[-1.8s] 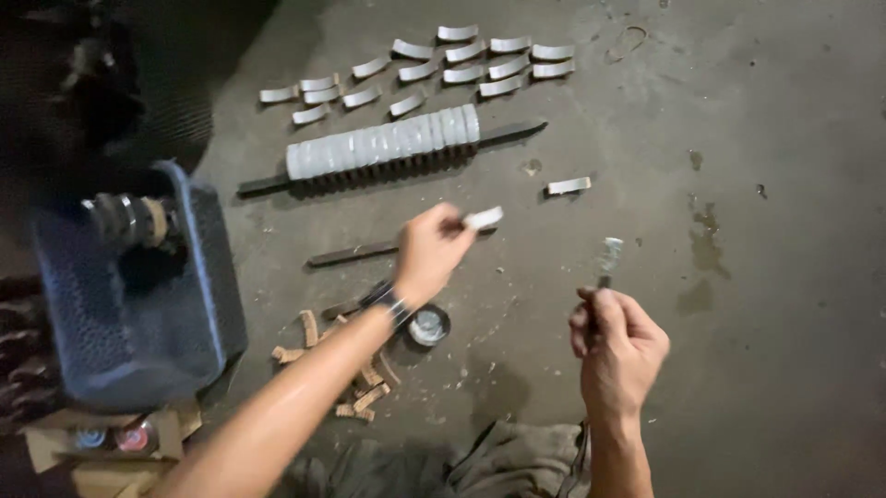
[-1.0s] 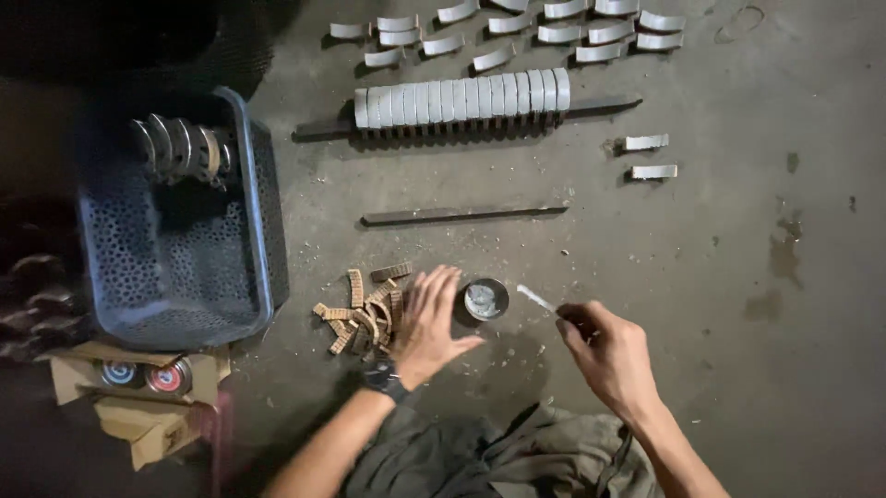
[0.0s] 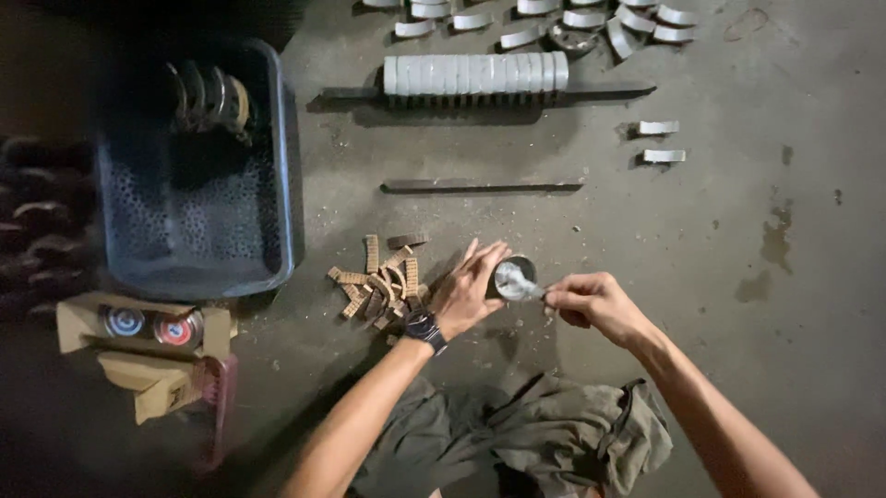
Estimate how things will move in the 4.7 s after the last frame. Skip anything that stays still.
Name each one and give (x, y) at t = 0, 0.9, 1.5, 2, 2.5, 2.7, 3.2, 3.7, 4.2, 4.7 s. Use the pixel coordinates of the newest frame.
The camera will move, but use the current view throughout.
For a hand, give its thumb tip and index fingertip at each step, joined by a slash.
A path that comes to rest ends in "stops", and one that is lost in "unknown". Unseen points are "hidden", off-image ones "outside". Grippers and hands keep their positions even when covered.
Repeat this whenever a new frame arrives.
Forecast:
thin metal spatula: (530, 289) (551, 304) (528, 316) (515, 305) (511, 309) (555, 281) (484, 289) (487, 330) (494, 336) (567, 269)
curved brake lining: hidden (362, 268) (447, 346) (458, 346) (477, 352) (477, 349) (489, 383) (479, 342) (478, 348) (487, 321)
left hand: (509, 308)/(506, 249) (366, 257)/(361, 247) (451, 347)/(432, 331) (465, 349)/(436, 352) (478, 359)/(452, 354) (464, 353)/(446, 340) (474, 348)/(479, 316) (471, 356)/(450, 348) (470, 355)/(446, 351) (456, 340)/(440, 323)
right hand: (551, 305)/(546, 313) (566, 318)/(575, 302) (557, 337)/(540, 352) (535, 331)/(531, 328) (527, 330)/(532, 322) (570, 312)/(565, 302) (504, 334)/(495, 317) (523, 346)/(509, 347) (516, 361)/(512, 354) (582, 296)/(573, 292)

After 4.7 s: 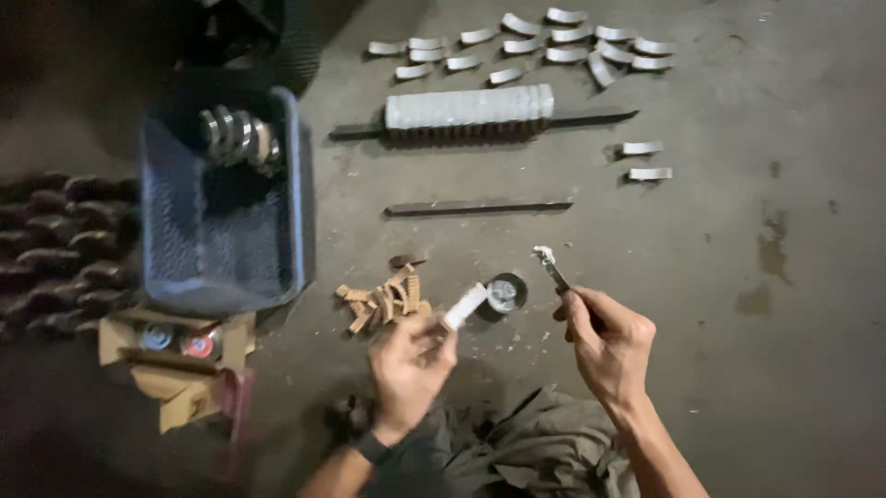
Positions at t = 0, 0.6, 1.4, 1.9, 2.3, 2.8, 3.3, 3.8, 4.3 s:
thin metal spatula: (555, 273) (746, 240) (508, 304) (485, 312) (458, 331) (459, 337) (492, 294) (436, 307) (475, 294)
curved brake lining: (465, 306) (652, 197) (635, 197) stops
curved brake lining: hidden hidden (366, 301) (349, 306) (418, 313) (430, 322) (437, 332) (446, 368) (439, 320)
left hand: (453, 339)/(439, 323) (629, 200)/(624, 198) (344, 316)/(351, 293) (347, 325)/(337, 311) (423, 350)/(397, 339) (433, 354)/(408, 351) (434, 361)/(414, 351) (439, 338)/(459, 319) (437, 352)/(418, 337)
right hand: (570, 297)/(563, 294) (738, 259)/(727, 256) (519, 317)/(524, 299) (499, 329)/(505, 311) (485, 350)/(475, 359) (493, 349)/(487, 342) (510, 323)/(508, 315) (459, 344)/(448, 329) (496, 317)/(487, 320)

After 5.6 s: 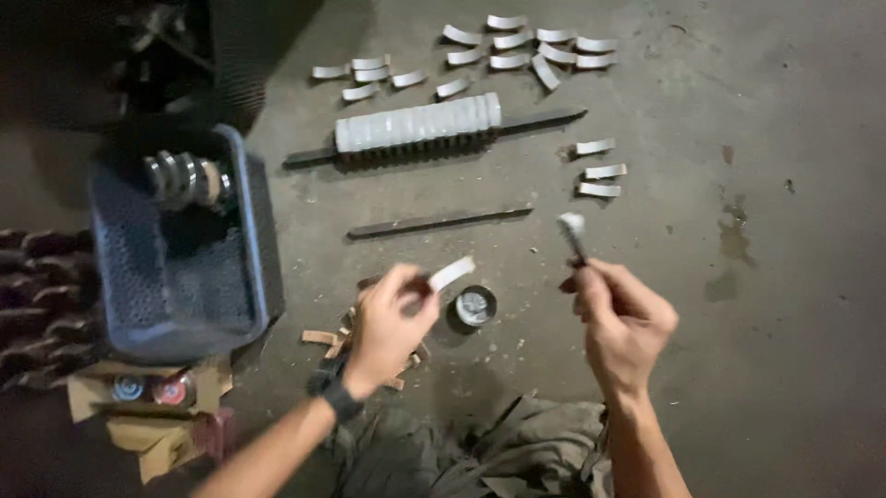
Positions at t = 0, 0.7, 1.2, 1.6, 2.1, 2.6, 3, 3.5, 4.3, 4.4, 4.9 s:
thin metal spatula: (576, 241) (618, 221) (452, 299) (453, 305) (432, 342) (433, 348) (452, 318) (406, 324) (431, 342) (442, 328) (443, 328)
curved brake lining: (451, 273) (597, 207) stops
curved brake lining: hidden hidden (351, 321) (350, 326) (367, 337) (377, 345) (385, 352) (405, 397) (393, 339) (386, 339) (387, 349)
left hand: (436, 293)/(428, 275) (461, 225)/(462, 215) (359, 311)/(356, 302) (349, 327)/(347, 317) (397, 359)/(376, 354) (407, 367)/(386, 363) (419, 377)/(392, 371) (421, 352)/(430, 331) (414, 364)/(395, 354) (408, 361)/(391, 356) (414, 366)/(389, 371)
right hand: (583, 273)/(574, 269) (629, 246)/(618, 243) (466, 314)/(470, 300) (469, 319)/(473, 305) (459, 358)/(453, 370) (457, 364)/(458, 357) (474, 334)/(475, 326) (438, 355)/(427, 332) (452, 357)/(453, 374) (463, 347)/(458, 352) (464, 345)/(462, 334)

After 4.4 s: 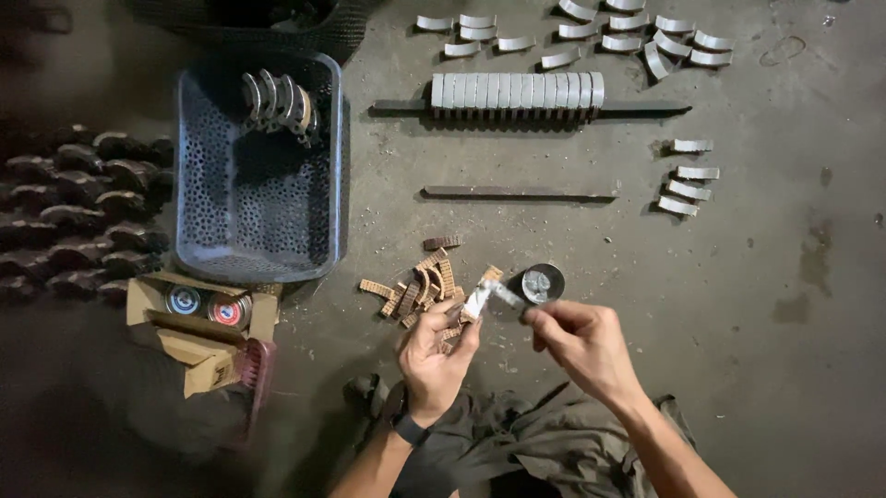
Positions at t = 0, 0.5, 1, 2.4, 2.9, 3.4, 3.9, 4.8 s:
thin metal spatula: (511, 299) (517, 297) (687, 240) (534, 291) (498, 295) (504, 295) (512, 294) (504, 264)
curved brake lining: (480, 293) (492, 301) (521, 228) (694, 117) stops
curved brake lining: (377, 288) (377, 288) (377, 288) (381, 286) (426, 298) (458, 297) (478, 307) (491, 315)
left hand: (477, 324)/(462, 316) (489, 328)/(468, 328) (494, 250)/(487, 239) (361, 296)/(364, 280) (427, 319)/(408, 308) (460, 327)/(436, 323) (476, 340)/(456, 327) (479, 344)/(467, 320)
right hand: (531, 319)/(522, 324) (538, 315)/(534, 306) (680, 270)/(657, 265) (556, 308)/(558, 296) (523, 316)/(519, 318) (528, 315)/(518, 320) (535, 312)/(530, 308) (518, 297)/(512, 286)

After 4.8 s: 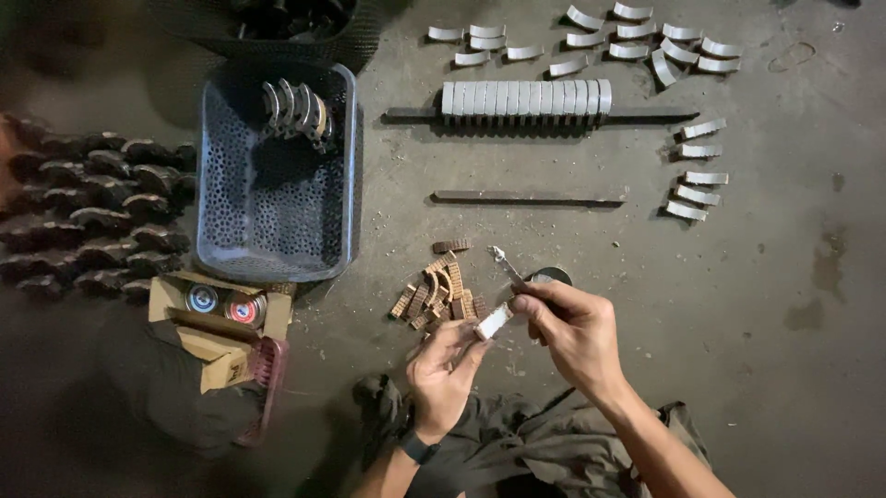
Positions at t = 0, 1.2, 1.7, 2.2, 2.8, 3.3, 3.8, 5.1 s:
thin metal spatula: (509, 270) (518, 301) (778, 235) (774, 240) (515, 291) (491, 307) (494, 314) (522, 305)
curved brake lining: (496, 320) (491, 310) (574, 230) (668, 225) stops
curved brake lining: (403, 300) (403, 300) (403, 300) (403, 300) (396, 296) (431, 296) (464, 302) (457, 296)
left hand: (485, 347)/(474, 324) (487, 337)/(465, 337) (544, 246)/(541, 230) (608, 222)/(610, 213) (396, 316)/(386, 299) (428, 322)/(417, 309) (463, 332)/(442, 327) (453, 325)/(446, 312)
right hand: (522, 303)/(518, 291) (539, 318)/(537, 327) (760, 266)/(738, 268) (772, 265)/(739, 272) (531, 309)/(533, 293) (509, 329)/(506, 330) (514, 324)/(515, 348) (539, 324)/(536, 310)

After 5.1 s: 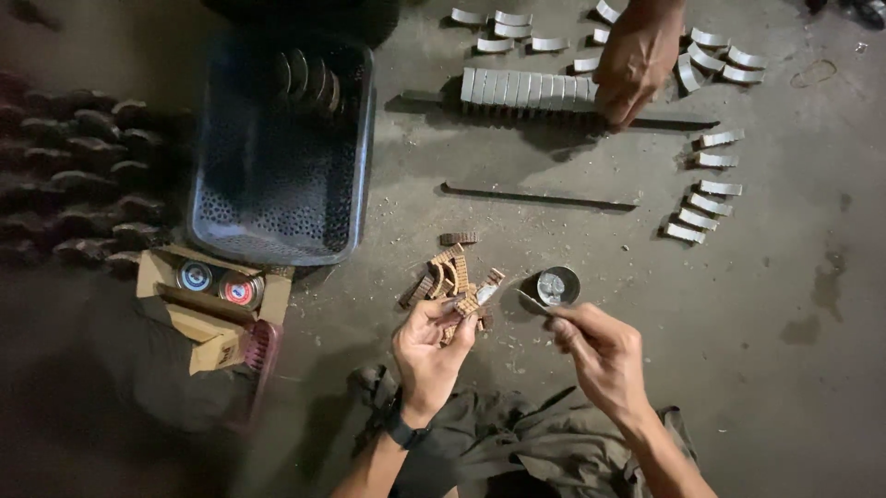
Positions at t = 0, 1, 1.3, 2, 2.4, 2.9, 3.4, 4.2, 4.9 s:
thin metal spatula: (539, 304) (517, 301) (503, 324) (528, 294) (515, 314) (507, 287) (524, 259) (510, 321) (591, 251)
curved brake lining: (479, 292) (483, 308) (490, 308) (498, 308) (492, 305) (491, 340) (504, 308) (490, 295) (488, 289)
left hand: (470, 321)/(463, 308) (483, 336)/(461, 328) (485, 333)/(465, 330) (493, 336)/(473, 332) (483, 337)/(471, 315) (477, 315)/(497, 294) (490, 333)/(480, 315) (483, 325)/(464, 320) (470, 319)/(456, 301)
right hand: (555, 323)/(552, 310) (534, 321)/(539, 316) (529, 338)/(529, 344) (550, 315)/(547, 308) (539, 333)/(542, 319) (534, 310)/(529, 290) (534, 294)/(531, 280) (534, 339)/(531, 337) (602, 274)/(590, 293)

